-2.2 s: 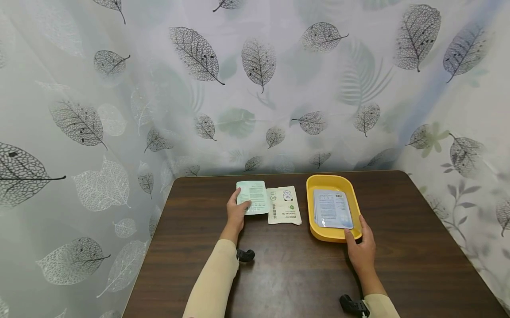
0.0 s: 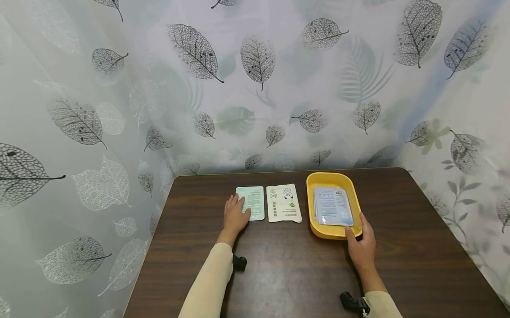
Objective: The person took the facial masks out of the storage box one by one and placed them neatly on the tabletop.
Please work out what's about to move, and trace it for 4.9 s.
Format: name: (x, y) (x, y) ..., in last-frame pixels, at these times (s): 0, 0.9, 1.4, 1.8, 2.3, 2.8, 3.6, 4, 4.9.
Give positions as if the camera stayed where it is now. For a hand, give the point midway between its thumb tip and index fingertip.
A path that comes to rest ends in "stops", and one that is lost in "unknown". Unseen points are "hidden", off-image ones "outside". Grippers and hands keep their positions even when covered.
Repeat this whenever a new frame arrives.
left hand: (248, 202) (247, 201) (246, 196) (250, 185) (258, 174) (269, 168) unknown

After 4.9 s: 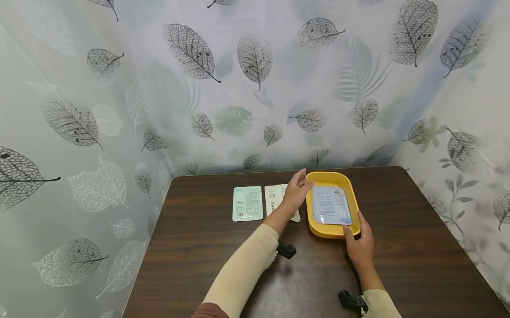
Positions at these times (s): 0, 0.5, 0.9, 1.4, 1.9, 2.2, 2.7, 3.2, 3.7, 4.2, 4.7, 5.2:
left hand: (312, 174) (320, 179) (322, 184) (325, 189) (328, 192) (329, 193) (331, 193) (333, 194) (334, 195) (336, 196) (337, 199) (340, 200)

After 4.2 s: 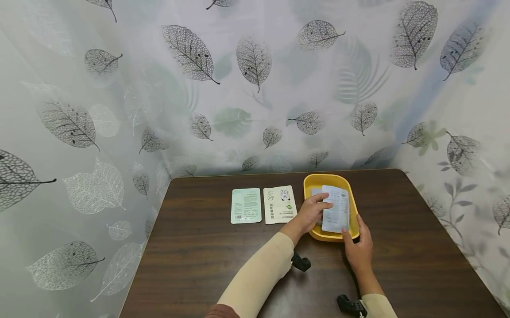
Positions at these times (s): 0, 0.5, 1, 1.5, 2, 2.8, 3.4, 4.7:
light blue facial mask packet: (335, 209) (336, 211) (334, 210) (328, 201) (324, 197) (315, 188) (306, 183) (282, 177)
left hand: (335, 199) (336, 201) (339, 203) (331, 195) (325, 189) (313, 180) (303, 176) (277, 175)

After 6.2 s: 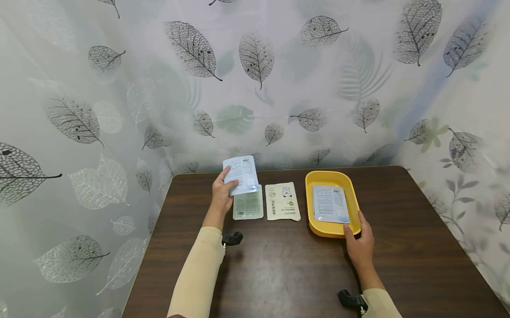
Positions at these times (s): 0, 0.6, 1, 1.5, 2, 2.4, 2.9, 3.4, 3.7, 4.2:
light blue facial mask packet: (241, 175) (228, 186) (221, 196) (218, 200) stops
left hand: (236, 173) (224, 185) (218, 194) (215, 198) (212, 201) (215, 202) (216, 204) (215, 202) (215, 200) (219, 187)

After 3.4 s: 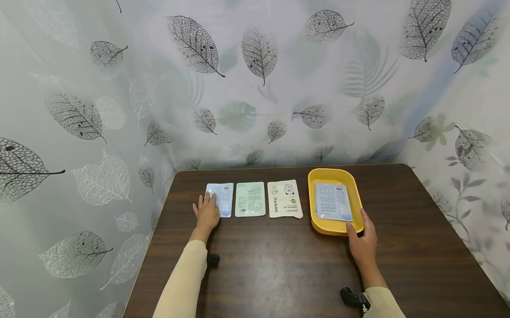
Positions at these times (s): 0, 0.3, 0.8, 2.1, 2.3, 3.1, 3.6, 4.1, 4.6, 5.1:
left hand: (217, 200) (217, 197) (221, 185) (256, 163) (263, 164) (286, 163) (302, 168) (316, 174) (323, 181) (327, 184)

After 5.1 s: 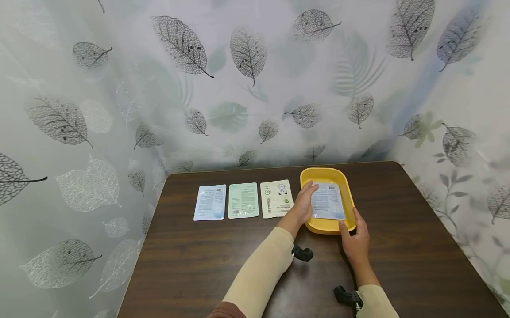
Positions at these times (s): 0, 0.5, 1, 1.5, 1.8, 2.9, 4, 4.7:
light blue facial mask packet: (327, 201) (329, 201) (329, 198) (329, 200) (325, 197) (297, 186) (283, 207) (282, 224)
left hand: (319, 183) (322, 185) (324, 185) (327, 187) (324, 184) (292, 174) (274, 191) (276, 208)

